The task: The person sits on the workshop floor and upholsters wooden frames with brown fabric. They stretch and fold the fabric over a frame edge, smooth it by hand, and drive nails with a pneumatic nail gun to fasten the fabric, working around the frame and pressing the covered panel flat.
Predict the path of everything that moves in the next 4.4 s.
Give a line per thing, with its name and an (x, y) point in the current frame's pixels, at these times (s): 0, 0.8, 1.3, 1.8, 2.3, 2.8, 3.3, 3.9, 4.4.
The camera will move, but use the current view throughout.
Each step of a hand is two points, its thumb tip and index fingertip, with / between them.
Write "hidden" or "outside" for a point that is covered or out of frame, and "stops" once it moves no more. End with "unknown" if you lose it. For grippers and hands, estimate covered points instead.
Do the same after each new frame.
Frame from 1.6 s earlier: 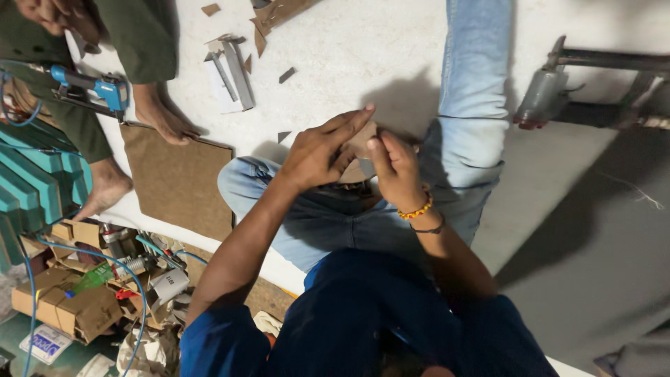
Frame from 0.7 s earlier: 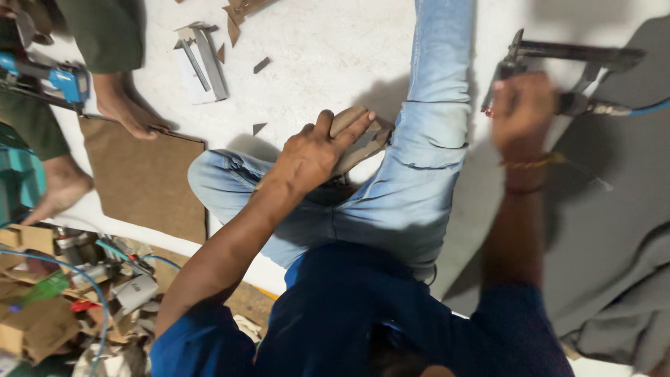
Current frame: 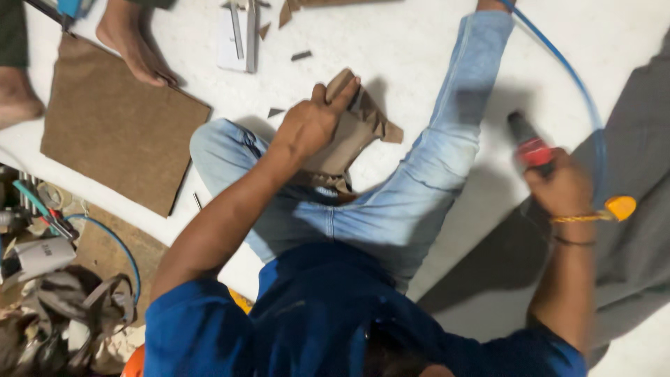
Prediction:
brown fabric-covered wooden panel: (340, 136) (308, 104) (304, 103) (293, 105) (307, 117) (345, 135) (330, 139) (325, 134) (291, 148)
grey and red pneumatic nail gun with blue hose: (536, 150) (362, 79) (355, 75) (389, 35) (396, 58) stops
left hand: (327, 109)/(355, 72) (293, 77)/(316, 45) (290, 77)/(310, 49) (271, 84)/(292, 46) (317, 127)/(310, 51) (359, 152)/(350, 84) (321, 86)/(333, 72) (335, 67)/(346, 43) (329, 67)/(329, 27)
right hand: (528, 168)/(543, 156) (357, 108)/(361, 95) (352, 102)/(354, 89) (384, 65)/(382, 44) (365, 98)/(364, 102) (400, 102)/(384, 104) (386, 87)/(363, 85) (381, 86)/(359, 78) (347, 64)/(327, 63)

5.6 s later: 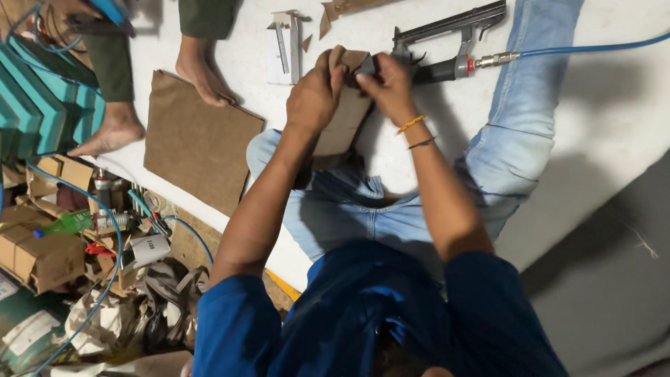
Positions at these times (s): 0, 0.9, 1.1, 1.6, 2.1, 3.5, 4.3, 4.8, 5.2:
brown fabric-covered wooden panel: (341, 115) (341, 115) (338, 116) (337, 113) (336, 116) (342, 116) (336, 111) (329, 110) (324, 115)
grey and red pneumatic nail gun with blue hose: (440, 50) (402, 74) (388, 81) (387, 83) (378, 99) (405, 100) (405, 100) (388, 79) (346, 105)
left hand: (342, 67)/(334, 46) (343, 67)/(332, 54) (341, 70)/(330, 54) (341, 72)/(327, 53) (329, 77)/(317, 47) (358, 138)/(328, 79) (330, 89)/(311, 72) (315, 90)/(297, 72) (313, 98)/(294, 74)
right hand: (360, 72)/(363, 57) (410, 100)/(419, 91) (394, 108)/(396, 92) (391, 110)/(394, 87) (381, 123)/(381, 107) (355, 91)/(350, 91) (345, 89)/(337, 90) (402, 105)/(411, 86) (366, 127)/(366, 105)

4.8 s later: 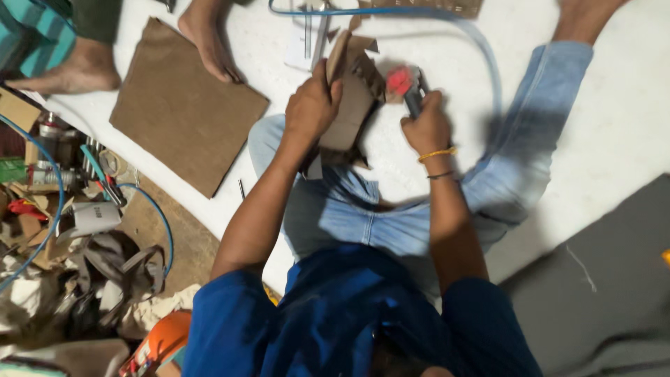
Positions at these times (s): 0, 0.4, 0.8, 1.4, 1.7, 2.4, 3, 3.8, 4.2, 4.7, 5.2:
brown fabric-covered wooden panel: (347, 105) (341, 110) (341, 104) (346, 110) (374, 115) (399, 113) (420, 133) (404, 156) (394, 156) (401, 168) (406, 160)
grey and red pneumatic nail gun with blue hose: (410, 89) (380, 104) (389, 90) (424, 92) (432, 95) stops
left hand: (339, 82)/(323, 59) (334, 89)/(320, 60) (337, 92)/(317, 60) (325, 173)/(312, 130) (363, 176)/(342, 127) (444, 175)/(402, 122) (391, 151)/(388, 102) (412, 151)/(395, 122) (435, 154)/(431, 133) (444, 149)/(438, 128) (442, 131)/(445, 126)
right hand: (412, 117)/(424, 101) (383, 130)/(387, 108) (395, 115)/(401, 91) (413, 119)/(416, 106) (427, 157)/(417, 163) (429, 192)/(451, 179) (452, 141)/(460, 129) (414, 64)/(396, 79) (458, 88)/(423, 97) (443, 157)/(461, 117) (444, 173)/(462, 133)

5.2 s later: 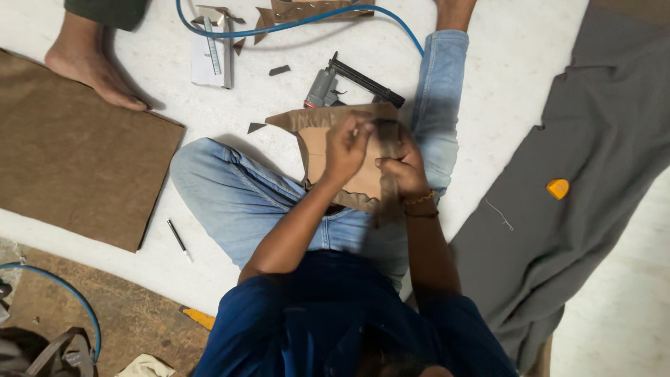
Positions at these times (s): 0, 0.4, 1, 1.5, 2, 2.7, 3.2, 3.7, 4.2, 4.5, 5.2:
brown fabric-covered wooden panel: (343, 159) (349, 159) (331, 156) (331, 152) (339, 175) (324, 180) (318, 181) (320, 182) (326, 181) (328, 184) (350, 193)
left hand: (371, 125)/(372, 121) (387, 157)/(380, 147) (346, 103)/(318, 113) (312, 86)/(308, 110) (339, 165)/(329, 149) (320, 158)/(306, 142) (316, 176)/(303, 164) (316, 180)/(307, 180) (322, 186)/(313, 195) (316, 183)/(314, 189) (369, 190)/(368, 194)
right hand: (379, 163)/(386, 124) (381, 182)/(399, 145) (323, 158)/(344, 113) (329, 159)/(344, 109) (332, 204)/(363, 161) (335, 141)/(325, 148) (339, 157)/(329, 161) (323, 177)/(321, 169) (326, 194)/(329, 177) (344, 191)/(334, 184) (376, 203)/(376, 200)

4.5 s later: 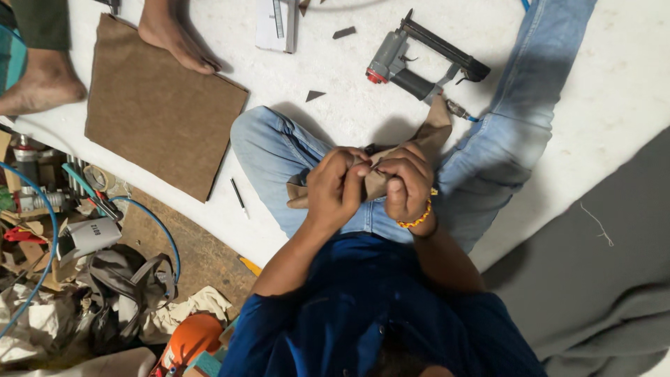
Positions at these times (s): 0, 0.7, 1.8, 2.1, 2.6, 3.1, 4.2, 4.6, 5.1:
brown fabric-covered wooden panel: (375, 168) (401, 178) (402, 145) (407, 151) (391, 150) (394, 147) (373, 145) (369, 137) (376, 140)
grey and red pneumatic nail gun with blue hose: (419, 61) (419, 61) (419, 61) (419, 61) (419, 61) (419, 61) (419, 58) (423, 52) outside
left hand: (363, 164)/(360, 171) (424, 177)/(423, 181) (413, 144)/(408, 149) (433, 132)/(428, 142) (406, 117)/(403, 125) (445, 123)/(445, 119) (423, 162)/(414, 163) (422, 153)/(416, 152) (439, 144)/(434, 146)
right hand: (390, 178)/(383, 168) (429, 193)/(430, 190) (435, 156)/(433, 150) (453, 150)/(451, 142) (427, 123)/(422, 121) (455, 138)/(461, 123) (407, 87)/(423, 69) (417, 73)/(423, 47) outside

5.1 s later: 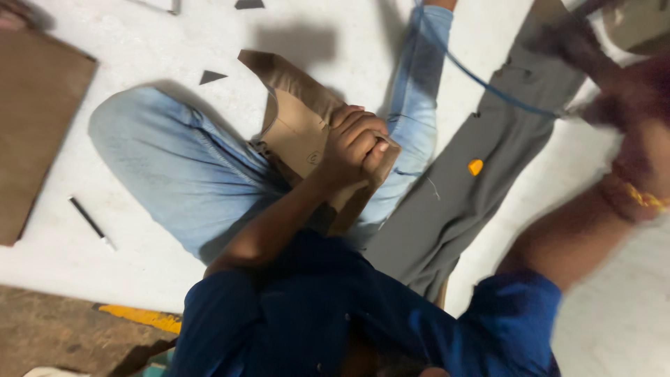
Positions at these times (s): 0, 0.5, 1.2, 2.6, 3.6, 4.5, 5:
brown fabric-covered wooden panel: (316, 136) (330, 143) (325, 150) (338, 146) (340, 140) stops
grey and red pneumatic nail gun with blue hose: (597, 68) (465, 209) (443, 179) (418, 178) stops
left hand: (382, 142)/(375, 143) (413, 146)/(405, 144) (407, 157)/(402, 149) (376, 148)/(360, 151) (360, 105)/(352, 110) (362, 110)/(355, 116) (356, 104)/(352, 116)
right hand: (593, 93)/(632, 70) (464, 236)/(472, 232) (458, 206)/(456, 180) (400, 187)/(403, 177) (320, 168)/(379, 133) (329, 166)/(383, 122) (335, 162)/(388, 120)

